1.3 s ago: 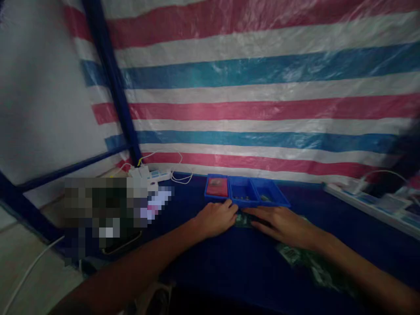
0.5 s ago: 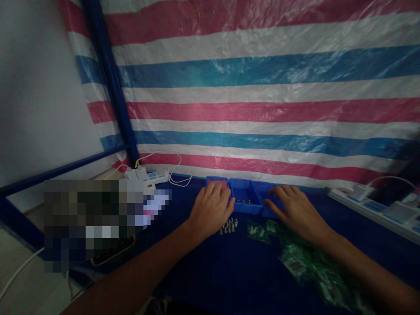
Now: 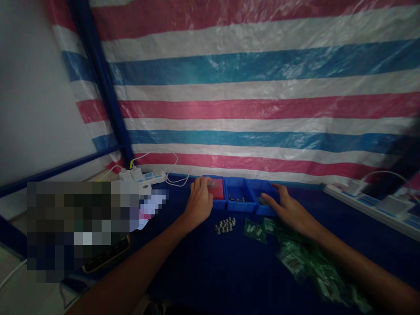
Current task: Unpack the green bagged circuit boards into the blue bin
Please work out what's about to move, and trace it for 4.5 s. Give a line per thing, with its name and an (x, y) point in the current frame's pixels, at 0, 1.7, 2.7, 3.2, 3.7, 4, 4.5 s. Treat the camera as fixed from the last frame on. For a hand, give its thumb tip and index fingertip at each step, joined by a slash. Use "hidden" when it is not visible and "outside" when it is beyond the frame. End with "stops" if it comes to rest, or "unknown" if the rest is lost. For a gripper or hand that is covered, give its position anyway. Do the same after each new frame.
smartphone in a light case: (105, 253) (105, 253) (99, 248) (96, 246) (96, 248) (97, 246) (98, 245)
left hand: (206, 194)/(212, 182) (241, 233)/(235, 219) unknown
right hand: (263, 193)/(272, 185) (249, 229)/(236, 220) (248, 228)/(238, 222) (249, 228)/(239, 221) stops

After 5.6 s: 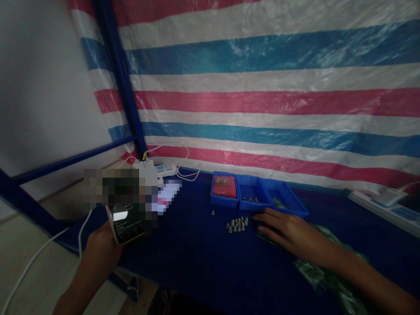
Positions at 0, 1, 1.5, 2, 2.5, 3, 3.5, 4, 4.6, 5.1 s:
smartphone in a light case: (126, 222) (138, 227) stops
small metal connector: hidden hidden hidden hidden (249, 225) (257, 223) (264, 209) (277, 209) (272, 211) (268, 213)
left hand: (124, 230)/(127, 233) (169, 305)/(174, 284) (257, 240)/(243, 218) (250, 233)/(246, 222) (249, 233)/(246, 227) (249, 233)/(247, 226) (248, 235)/(250, 233) (234, 218)/(233, 214) (217, 216)/(223, 217) (249, 233)/(243, 220)
right hand: (262, 229)/(248, 219) (261, 228)/(250, 219) (262, 225)/(250, 217) (255, 226)/(242, 218) (252, 226)/(252, 229) (261, 225)/(258, 226) (267, 205)/(265, 210) (274, 200)/(283, 220) (271, 203)/(276, 218) (266, 208)/(272, 222)

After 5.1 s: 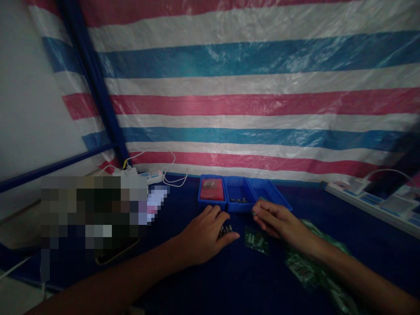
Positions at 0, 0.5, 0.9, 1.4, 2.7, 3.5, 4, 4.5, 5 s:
small metal connector: (254, 214) (250, 225) (251, 222) (250, 217) (256, 204) (249, 212) stops
left hand: (237, 236)/(231, 223) (241, 242)/(240, 233) (238, 240)/(234, 237) (235, 240)/(232, 231) (234, 237)/(238, 232) (235, 237)/(237, 234) (233, 237)/(233, 234) (230, 234)/(229, 233) (223, 238)/(228, 232)
right hand: (252, 208)/(259, 222) (252, 224)/(252, 222) (254, 223)/(255, 221) (251, 215)/(244, 218) (258, 203)/(251, 197) (251, 214)/(245, 208) stops

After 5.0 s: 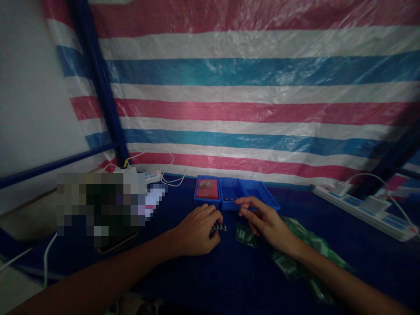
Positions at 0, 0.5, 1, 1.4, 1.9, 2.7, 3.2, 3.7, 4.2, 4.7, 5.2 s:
small metal connector: (240, 207) (245, 204) (245, 203) (244, 205) (244, 205) (244, 204) (244, 206) (244, 205) (251, 201) (252, 207) (254, 196)
left hand: (217, 232)/(221, 227) (214, 230)/(222, 226) (212, 230)/(220, 225) (213, 227)/(220, 225) (214, 228)/(223, 223) (221, 224)/(226, 222) (229, 234)/(226, 221) (223, 229)/(226, 224) (224, 227)/(229, 228) stops
right hand: (241, 210)/(236, 204) (246, 204)/(238, 201) (246, 204)/(239, 200) (246, 205)/(239, 202) (245, 206)/(239, 202) (245, 205)/(239, 203) (245, 206)/(238, 203) (245, 205)/(239, 202) (250, 198)/(242, 199) (247, 209)/(250, 204) (255, 195)/(247, 194)

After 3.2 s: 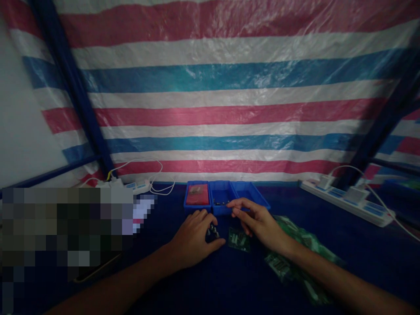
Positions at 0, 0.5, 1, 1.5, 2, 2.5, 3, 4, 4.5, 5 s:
small metal connector: (233, 209) (233, 208) (239, 204) (241, 209) (242, 198) (242, 204) (243, 196) (235, 201) hidden hidden
left hand: (222, 240)/(217, 227) (215, 235)/(217, 230) (216, 233)/(221, 233) (216, 233)/(221, 235) (214, 233)/(220, 234) (214, 233)/(218, 234) (215, 233)/(219, 233) stops
right hand: (234, 209)/(228, 207) (234, 209)/(228, 206) (239, 201)/(232, 202) (236, 212)/(239, 207) (242, 197)/(235, 197) (239, 206)/(238, 205) (242, 195)/(238, 194) (240, 204)/(232, 202) (236, 210)/(230, 206) (232, 245)/(230, 241)

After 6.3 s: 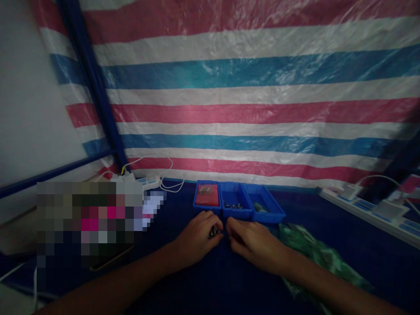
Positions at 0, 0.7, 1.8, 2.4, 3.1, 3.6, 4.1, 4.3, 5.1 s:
small metal connector: (227, 230) (244, 218) (239, 222) (245, 216) (248, 216) (251, 207) (246, 211) (246, 215) (242, 208)
right hand: (233, 238)/(231, 239) (244, 216)/(245, 214) (242, 225)/(237, 221) (245, 216)/(237, 211) (246, 218)/(247, 213) (252, 207)/(245, 200) (241, 214)/(247, 210) (241, 219)/(247, 214) (249, 213)/(241, 210)

